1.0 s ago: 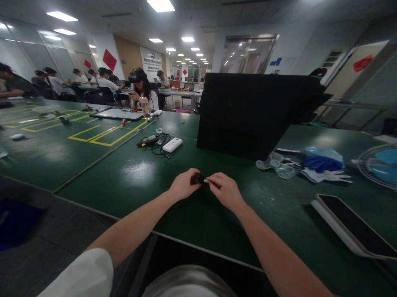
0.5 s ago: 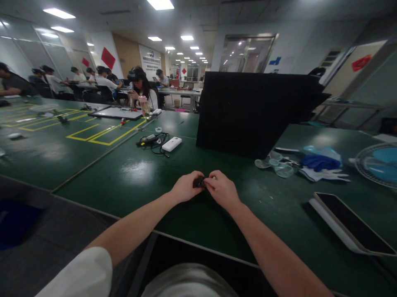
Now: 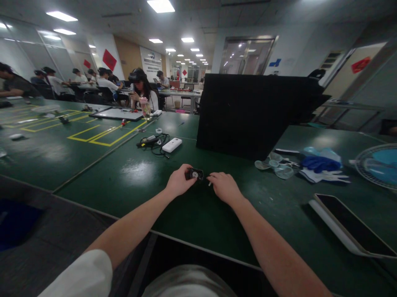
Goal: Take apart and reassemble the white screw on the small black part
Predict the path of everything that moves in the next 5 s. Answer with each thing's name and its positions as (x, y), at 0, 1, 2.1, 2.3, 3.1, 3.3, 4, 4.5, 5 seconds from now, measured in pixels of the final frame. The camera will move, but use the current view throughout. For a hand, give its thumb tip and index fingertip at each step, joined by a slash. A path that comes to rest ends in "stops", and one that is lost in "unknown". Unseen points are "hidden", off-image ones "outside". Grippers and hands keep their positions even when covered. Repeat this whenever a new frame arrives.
small black plastic housing: (195, 174) (196, 180) (195, 180) (196, 180) (184, 174) (167, 169) (148, 156) (180, 160) (224, 182)
white plastic screw shaft: (210, 182) (205, 182) (205, 180) (205, 181) (193, 176) (174, 171) (165, 170) stops
small round white gear: (195, 175) (199, 181) (198, 181) (198, 181) (186, 175) (191, 178) (205, 187) stops
left hand: (195, 179)/(193, 169) (199, 186)/(198, 175) (198, 185)/(197, 175) (198, 186)/(196, 175) (186, 180)/(186, 168) (167, 173)/(169, 163) (150, 160)/(146, 151) (181, 161)/(176, 156) (226, 186)/(222, 176)
right hand: (215, 183)/(207, 179) (208, 182)/(207, 183) (249, 165)/(231, 170) (248, 166)/(232, 170) (248, 166)/(232, 170) (247, 166)/(232, 170) (246, 166)/(231, 170) (246, 165)/(231, 170) (262, 170)/(243, 169)

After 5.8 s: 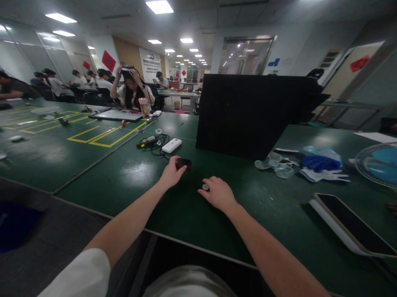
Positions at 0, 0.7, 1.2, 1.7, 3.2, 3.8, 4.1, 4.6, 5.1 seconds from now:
small black plastic housing: (184, 163) (196, 179) (198, 181) (198, 179) (197, 181) (197, 181) (197, 182) (172, 169) (170, 165)
white plastic screw shaft: hidden hidden hidden (212, 183) (207, 182) (206, 182) (206, 182) (180, 169) (166, 170)
small round white gear: (205, 187) (201, 181) (199, 180) (197, 179) (200, 183) (200, 182) (200, 182) (174, 169) (174, 176)
left hand: (185, 166)/(182, 157) (198, 185)/(198, 174) (200, 188)/(201, 176) (196, 183)/(195, 174) (201, 187)/(199, 177) (200, 187)/(199, 177) (200, 188)/(198, 177) (173, 174)/(173, 163) (159, 170)/(166, 164)
right hand: (200, 191)/(202, 184) (205, 182)/(201, 180) (206, 181)/(204, 182) (216, 187)/(210, 178) (218, 174)/(214, 173) (255, 166)/(234, 168) (253, 166)/(233, 168) stops

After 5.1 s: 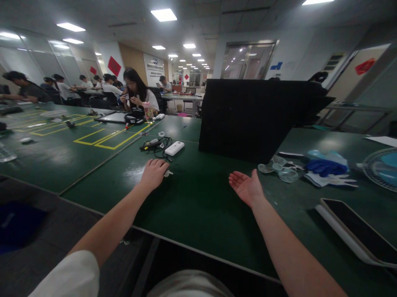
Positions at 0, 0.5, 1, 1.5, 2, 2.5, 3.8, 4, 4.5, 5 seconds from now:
small black plastic housing: (173, 167) (170, 163) (180, 168) (215, 180) (204, 169) (199, 180) (197, 178) (197, 180) (199, 184) (200, 184)
white plastic screw shaft: (169, 172) hidden hidden hidden (210, 186) (210, 186) (211, 184) (218, 181) (209, 184) (209, 186)
small round white gear: (176, 178) (176, 184) (176, 184) (176, 184) (176, 184) hidden (198, 178) (198, 180) (202, 184) (203, 185)
left hand: (162, 173)/(169, 166) (171, 164)/(164, 159) (181, 170)/(176, 164) (215, 184)/(211, 176) (205, 172)/(201, 164) (197, 184)/(197, 173) (198, 182)/(195, 173) (198, 183)/(196, 174) (202, 188)/(201, 178) (203, 190)/(202, 180)
right hand: (255, 171)/(238, 171) (255, 170)/(238, 171) (255, 171)/(238, 171) (259, 172)/(239, 171) (224, 181)/(224, 185) (211, 197)/(215, 200) (213, 188)/(211, 182) (219, 184)/(219, 180) (212, 184)/(210, 184) (245, 167)/(228, 171)

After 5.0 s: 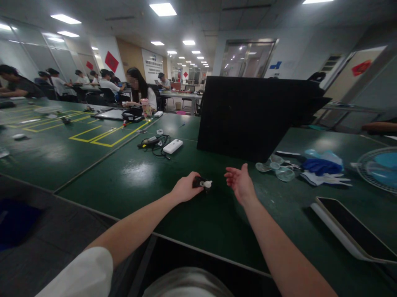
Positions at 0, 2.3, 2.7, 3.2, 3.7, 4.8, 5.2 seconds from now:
small black plastic housing: (198, 182) hidden (223, 181) (210, 169) (197, 177) (201, 183) (198, 180)
white plastic screw shaft: (208, 184) hidden hidden (219, 193) (219, 193) (219, 193) (216, 188)
small round white gear: (202, 183) hidden hidden (211, 189) hidden (203, 184) (200, 181)
right hand: (244, 166)/(226, 169) (257, 170)/(238, 169) (263, 172)/(241, 169) (233, 172)/(225, 174) (211, 189)/(210, 187) (217, 177)/(216, 175) (218, 193)/(221, 192)

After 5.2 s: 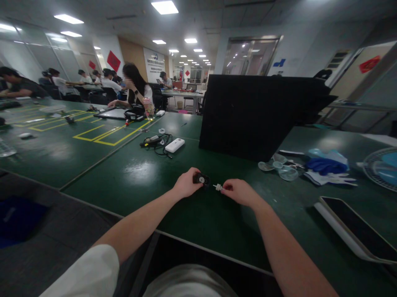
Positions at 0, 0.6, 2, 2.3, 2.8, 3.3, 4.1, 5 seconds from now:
small black plastic housing: (200, 179) (201, 181) (200, 180) (183, 171) (178, 165) (173, 160) hidden (196, 161)
white plastic screw shaft: (218, 187) (212, 181) (208, 180) (191, 171) (165, 166) hidden hidden (212, 184)
small round white gear: (202, 180) (204, 182) (201, 180) (185, 171) (179, 176) (173, 181) hidden hidden
left hand: (202, 185)/(200, 174) (204, 188)/(202, 176) (203, 186)/(199, 176) (185, 176)/(183, 166) (158, 168)/(164, 161) (174, 163)/(168, 155) unknown
right hand: (220, 192)/(223, 191) (215, 181)/(213, 181) (265, 170)/(246, 167) (265, 170)/(246, 167) (265, 169)/(247, 167) (271, 171)/(248, 167) (269, 171)/(247, 167) (214, 194)/(217, 192)

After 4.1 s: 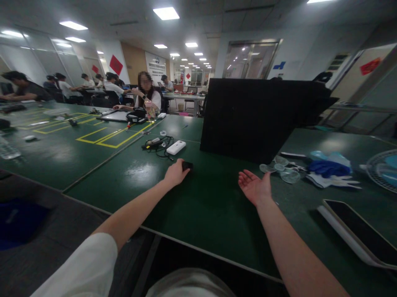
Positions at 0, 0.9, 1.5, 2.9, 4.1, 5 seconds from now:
small black plastic housing: hidden (197, 163) (200, 182) (200, 183) (202, 184) (198, 181)
small round white gear: hidden hidden (209, 184) (203, 184) hidden (201, 182)
right hand: (270, 173)/(248, 170) (215, 197)/(219, 195) (214, 186)/(209, 184) (212, 186)/(210, 183) (213, 181)/(218, 188) (268, 174)/(246, 171)

